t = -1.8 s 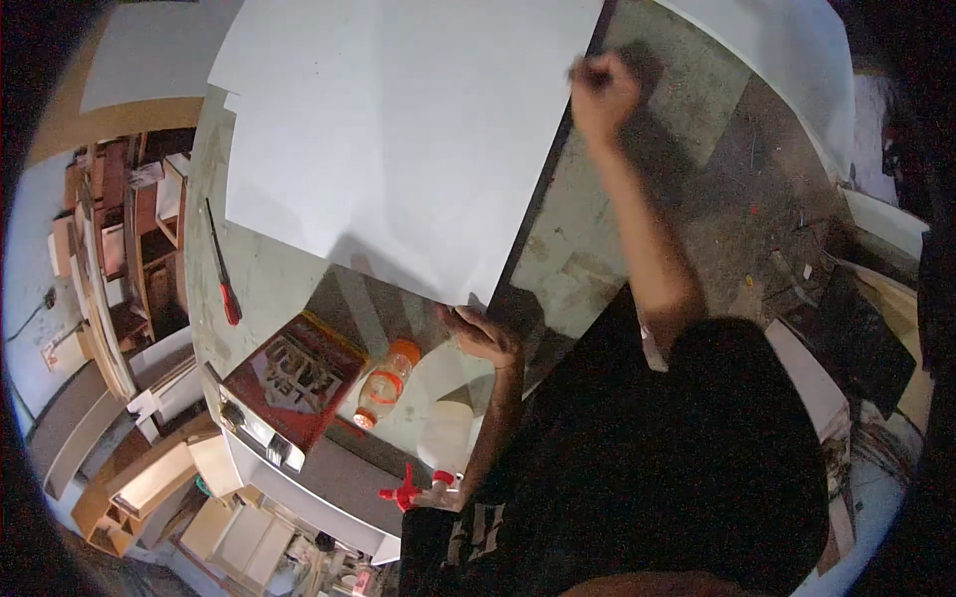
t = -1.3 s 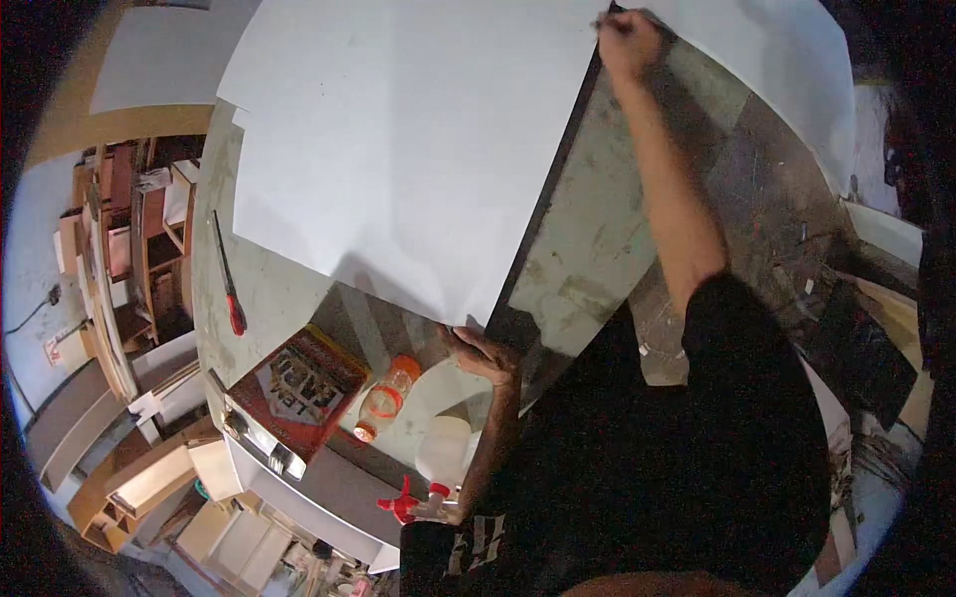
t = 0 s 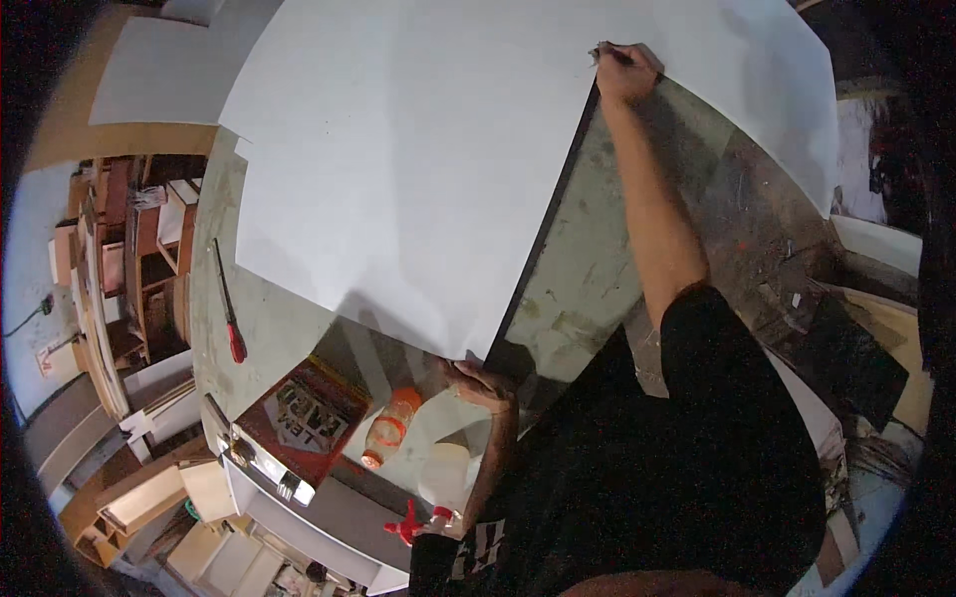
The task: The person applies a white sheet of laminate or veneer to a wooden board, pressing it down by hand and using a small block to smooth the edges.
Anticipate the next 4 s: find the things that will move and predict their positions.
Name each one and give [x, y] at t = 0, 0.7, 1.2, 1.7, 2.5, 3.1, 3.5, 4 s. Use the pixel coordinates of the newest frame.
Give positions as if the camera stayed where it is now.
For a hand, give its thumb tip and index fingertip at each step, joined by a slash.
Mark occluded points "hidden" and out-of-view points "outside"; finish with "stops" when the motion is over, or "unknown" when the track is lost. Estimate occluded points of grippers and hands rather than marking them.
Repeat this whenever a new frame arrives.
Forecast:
large white laminate sheet: [448, 142] [447, 140] [446, 130] [392, 134] [426, 157] [458, 133] stops
small grey rag: [597, 54] [591, 53] [630, 47] [532, 232] [570, 162] [547, 251] [570, 278] [561, 318]
left hand: [458, 361]/[439, 353] [455, 361]/[440, 354] [455, 358]/[433, 348] [439, 367]/[415, 357] [453, 356]/[431, 351] [466, 347]/[448, 340] [499, 344]/[478, 334] [550, 320]/[543, 314]
right hand: [600, 43]/[603, 49] [588, 47]/[600, 50] [626, 44]/[627, 44] [538, 224]/[539, 219] [573, 142]/[572, 131] [553, 233]/[544, 220] [572, 269]/[572, 259] [565, 308]/[562, 301]

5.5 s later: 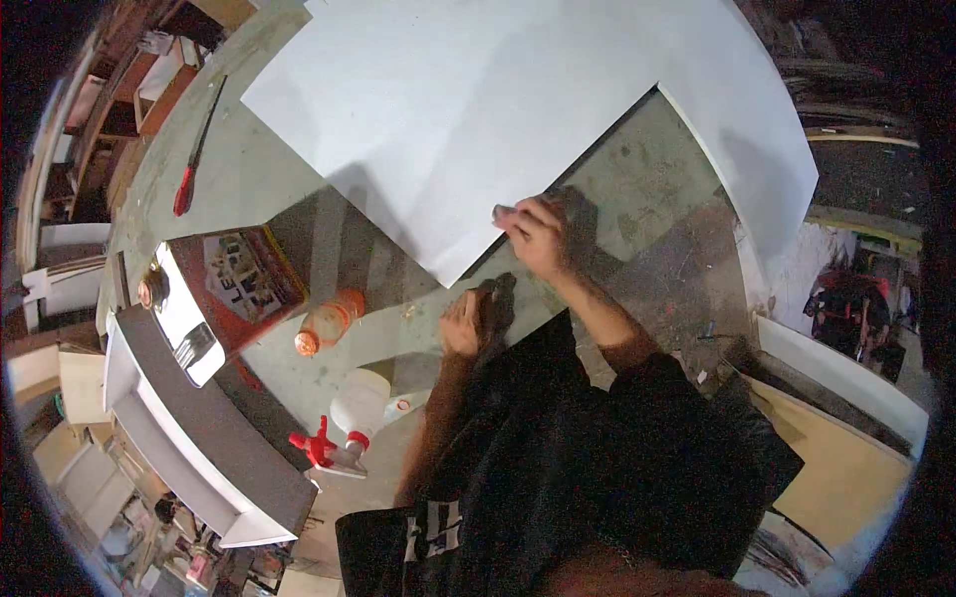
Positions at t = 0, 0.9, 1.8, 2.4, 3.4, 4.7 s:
small grey rag: [503, 215] [634, 65] [628, 93] [644, 84] [639, 77] [422, 208]
left hand: [487, 304]/[481, 295] [553, 265]/[538, 256] [584, 239]/[577, 232] [596, 242]/[587, 238] [603, 242]/[596, 235] [607, 254]/[596, 246]
right hand: [523, 199]/[520, 200] [633, 72]/[631, 71] [624, 103]/[622, 102] [639, 88]/[638, 91] [636, 80]/[639, 82] [439, 195]/[423, 198]

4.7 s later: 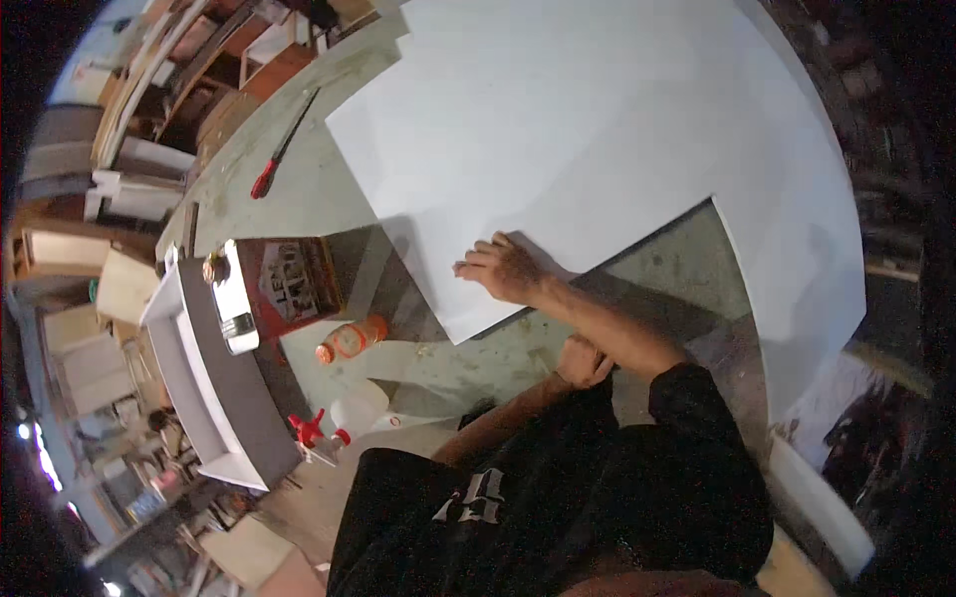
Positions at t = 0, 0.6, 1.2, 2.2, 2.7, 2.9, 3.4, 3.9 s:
small grey rag: [459, 269] [538, 71] hidden [456, 116] [420, 172] [424, 173] [406, 135] [505, 21]
left hand: [616, 352]/[610, 342] [424, 276]/[418, 270] [379, 263]/[380, 261] [377, 257]/[373, 255] [380, 251]/[374, 252] [382, 251]/[376, 252] [386, 253]/[379, 254] [383, 263]/[376, 263]
right hand: [476, 262]/[462, 260] [542, 77]/[543, 76] [549, 80]/[552, 80] [465, 126]/[459, 127] [430, 169]/[425, 168] [425, 169]/[430, 166] [411, 147]/[409, 148] [513, 26]/[513, 25]

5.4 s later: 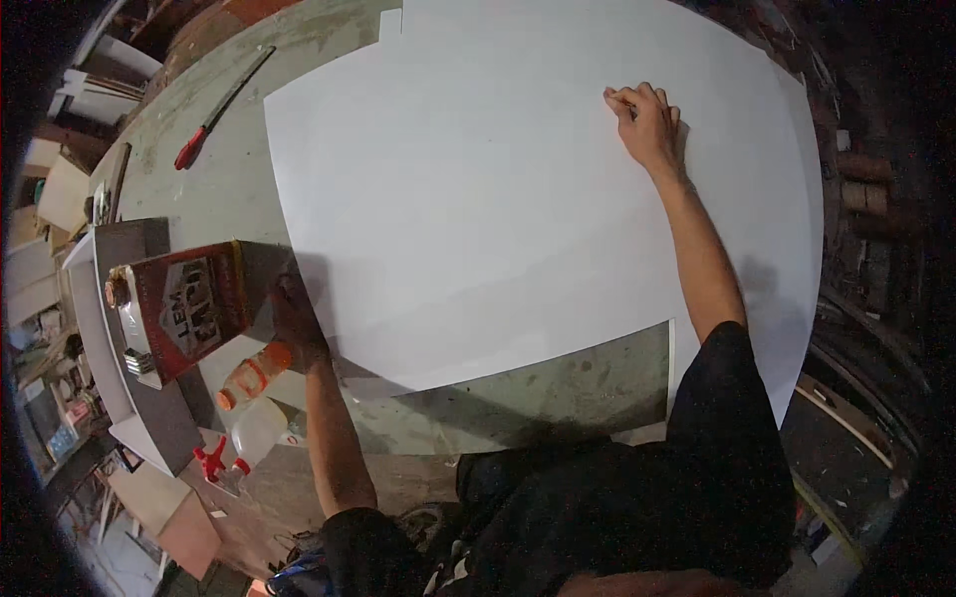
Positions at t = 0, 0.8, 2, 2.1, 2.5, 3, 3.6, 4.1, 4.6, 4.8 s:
large white laminate sheet: [538, 187] [537, 179] [522, 176] [535, 177] [538, 170] [522, 170] [530, 170] [530, 165] [556, 165] [539, 177]
small grey rag: [611, 94] [550, 79] [605, 61] [640, 49] [639, 16] [579, 11] [620, 10] [307, 97] [702, 74] [624, 56]
right hand: [611, 106]/[613, 107] [560, 86]/[551, 81] [614, 61]/[624, 62] [628, 57]/[637, 60] [628, 20]/[630, 20] [596, 14]/[603, 12] [597, 14]/[599, 12] [322, 99]/[317, 102] [675, 75]/[674, 70] [623, 76]/[618, 67]

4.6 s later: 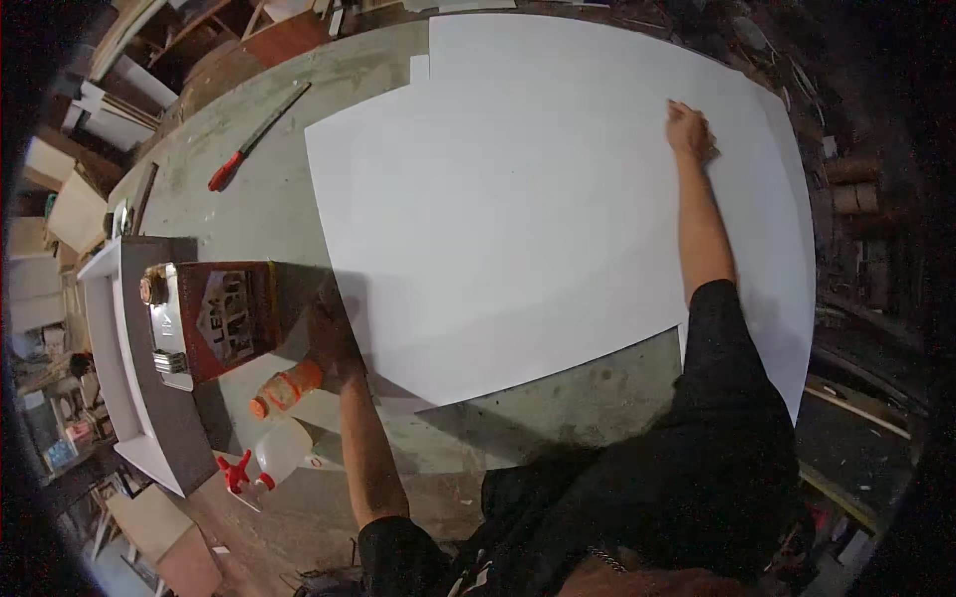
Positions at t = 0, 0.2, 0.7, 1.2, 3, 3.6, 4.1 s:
large white laminate sheet: [553, 201] [537, 214] [530, 218] [532, 211] [557, 225] stops
small grey rag: [671, 104] [603, 99] [496, 106] [502, 113] [718, 231] [677, 212] [744, 230]
left hand: [316, 316]/[310, 306] [315, 318]/[302, 314] [324, 309]/[317, 311] [325, 322]/[311, 305] [306, 313]/[300, 297] [312, 308]/[303, 306] [296, 319]/[286, 299]
right hand: [648, 110]/[646, 105] [603, 117]/[598, 110] [520, 109]/[515, 106] [516, 116]/[510, 113] [723, 229]/[722, 223] [665, 234]/[681, 212] [721, 244]/[740, 224]

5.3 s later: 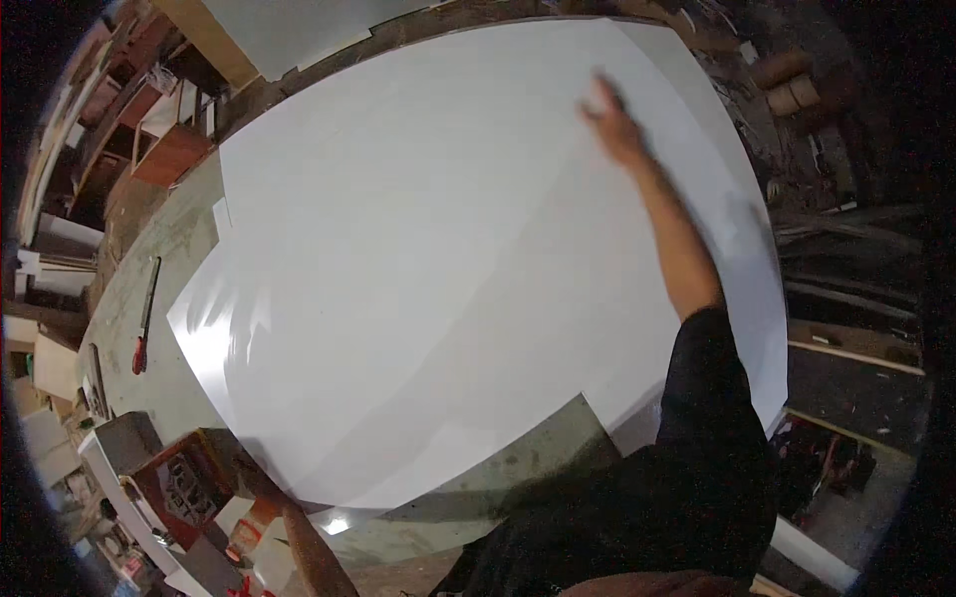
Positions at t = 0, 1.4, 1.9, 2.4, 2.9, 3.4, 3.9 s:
large white laminate sheet: [463, 269] [441, 268] [436, 266] [459, 271] [458, 289] [453, 291] [443, 306]
small grey rag: [600, 79] [579, 29] [555, 123] [587, 363] [615, 399] [556, 390] [605, 428]
left hand: [254, 460]/[237, 453] [259, 463]/[249, 460] [254, 441]/[241, 436] [244, 440]/[228, 432] [249, 430]/[233, 420] stops
right hand: [579, 122]/[599, 86] [549, 63]/[570, 35] [516, 172]/[543, 123] [514, 402]/[569, 359] [565, 420]/[610, 385] [554, 410]/[573, 387] [611, 423]/[615, 413]

